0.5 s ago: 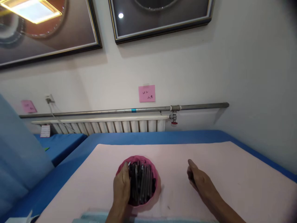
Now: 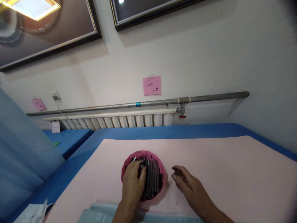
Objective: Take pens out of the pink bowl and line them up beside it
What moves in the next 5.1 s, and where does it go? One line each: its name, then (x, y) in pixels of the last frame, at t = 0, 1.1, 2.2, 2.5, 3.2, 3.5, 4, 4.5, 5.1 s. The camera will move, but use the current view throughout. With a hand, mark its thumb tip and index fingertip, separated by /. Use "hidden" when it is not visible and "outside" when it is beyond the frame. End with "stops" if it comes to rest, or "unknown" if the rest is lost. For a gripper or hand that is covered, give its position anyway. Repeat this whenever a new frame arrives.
clear pen with black grip: hidden (169, 172) (169, 179) (168, 180) (162, 188) (156, 181) (153, 179) stops
left hand: (142, 167)/(144, 165) (165, 179)/(168, 179) (139, 175)/(137, 174) (140, 178)/(138, 178) (142, 162)/(139, 167) (146, 164)/(143, 167) (147, 164)/(144, 168) stops
right hand: (174, 173)/(172, 169) (168, 186)/(164, 176) (166, 183)/(162, 178) (165, 184)/(163, 181) (163, 193)/(158, 190) (162, 195)/(158, 193) (163, 195)/(158, 193) (162, 195)/(158, 197) (163, 199)/(159, 199)

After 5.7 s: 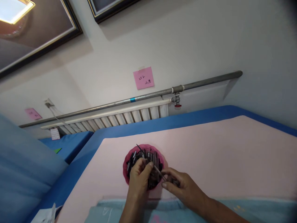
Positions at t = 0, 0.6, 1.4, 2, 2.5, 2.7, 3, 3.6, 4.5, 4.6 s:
clear pen with black grip: (155, 168) (146, 161) (138, 160) (137, 157) (137, 157) (139, 158) (141, 158) stops
left hand: (153, 160)/(151, 164) (149, 159)/(148, 163) (135, 153)/(136, 154) (137, 154)/(135, 152) (137, 154)/(135, 151) (138, 154)/(135, 151) (140, 154)/(137, 151) (141, 155)/(139, 154) stops
right hand: (163, 183)/(160, 179) (169, 165)/(166, 163) (164, 165)/(157, 162) (159, 155)/(154, 157) (155, 166)/(152, 164) (156, 168)/(150, 162) (155, 167)/(151, 162) (154, 164)/(153, 165) (155, 167)/(150, 161) (155, 167)/(149, 161)

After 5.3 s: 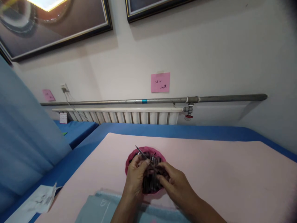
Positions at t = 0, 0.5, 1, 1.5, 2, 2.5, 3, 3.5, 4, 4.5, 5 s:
clear pen with black grip: (150, 162) (166, 153) (164, 155) (149, 169) (150, 169) (151, 169) (158, 157) (170, 152) (168, 154) stops
left hand: (151, 159)/(149, 157) (141, 162)/(144, 160) (146, 161)/(148, 161) (132, 151)/(131, 151) (139, 153)/(136, 155) (145, 156)/(143, 158) (134, 152)/(135, 153) (137, 161)/(140, 159) (135, 163)/(140, 162) (135, 163)/(140, 164) (138, 163)/(143, 165)
right hand: (159, 175)/(154, 170) (168, 160)/(166, 159) (167, 161)/(165, 161) (160, 178)/(157, 179) (159, 178)/(157, 181) (158, 179)/(157, 180) (161, 167)/(160, 167) (170, 160)/(169, 158) (168, 162)/(167, 159) stops

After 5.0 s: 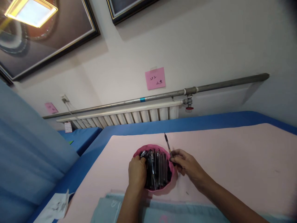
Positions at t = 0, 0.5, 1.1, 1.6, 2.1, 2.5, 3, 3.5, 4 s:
clear pen with black grip: (169, 150) (156, 163) (155, 164) (154, 164) (155, 164) stops
left hand: (143, 162)/(148, 163) (139, 154)/(136, 153) (140, 159)/(137, 156) (139, 157)/(136, 155) (140, 158)/(137, 156) (140, 157)/(137, 156) (141, 154)/(139, 151) (141, 152)/(142, 153) (142, 152)/(141, 154)
right hand: (171, 158)/(170, 155) (166, 169)/(161, 170) (166, 170)/(162, 172) (166, 170)/(161, 170) (166, 170)/(161, 170) (165, 172)/(159, 171) (164, 171)/(160, 175) (163, 170)/(160, 173) (164, 169)/(160, 172)

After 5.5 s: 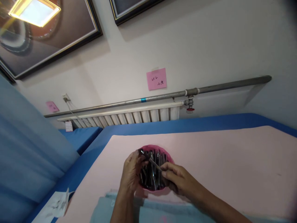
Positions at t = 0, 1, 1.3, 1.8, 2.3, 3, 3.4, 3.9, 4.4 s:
clear pen with black grip: (157, 166) (167, 154) (166, 153) (163, 153) (150, 169) (182, 144) (196, 144) (198, 147) (198, 147)
left hand: (139, 151)/(140, 151) (133, 160)/(137, 159) (136, 160)/(137, 159) (134, 152)/(135, 154) (137, 152)/(136, 151) (139, 153)/(138, 154) (148, 163)/(148, 161) (149, 165)/(149, 167) (146, 160)/(147, 162)
right hand: (161, 171)/(163, 173) (169, 158)/(171, 161) (168, 158)/(170, 161) (166, 161)/(166, 164) (161, 179)/(159, 183) (186, 151)/(187, 155) (197, 147)/(198, 151) (168, 164)/(166, 164) (166, 165)/(166, 169)

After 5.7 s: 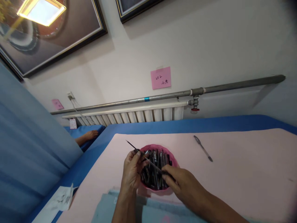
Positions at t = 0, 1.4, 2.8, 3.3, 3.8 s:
thin dark uncapped pen: (148, 160) (151, 158) (171, 154) stops
left hand: (142, 151)/(138, 152) (151, 155)/(150, 156) (142, 161)/(145, 160) (144, 163)/(149, 165) (144, 163)/(145, 163)
right hand: (165, 175)/(164, 179) (164, 173)/(162, 175) (172, 162)/(172, 160) stops

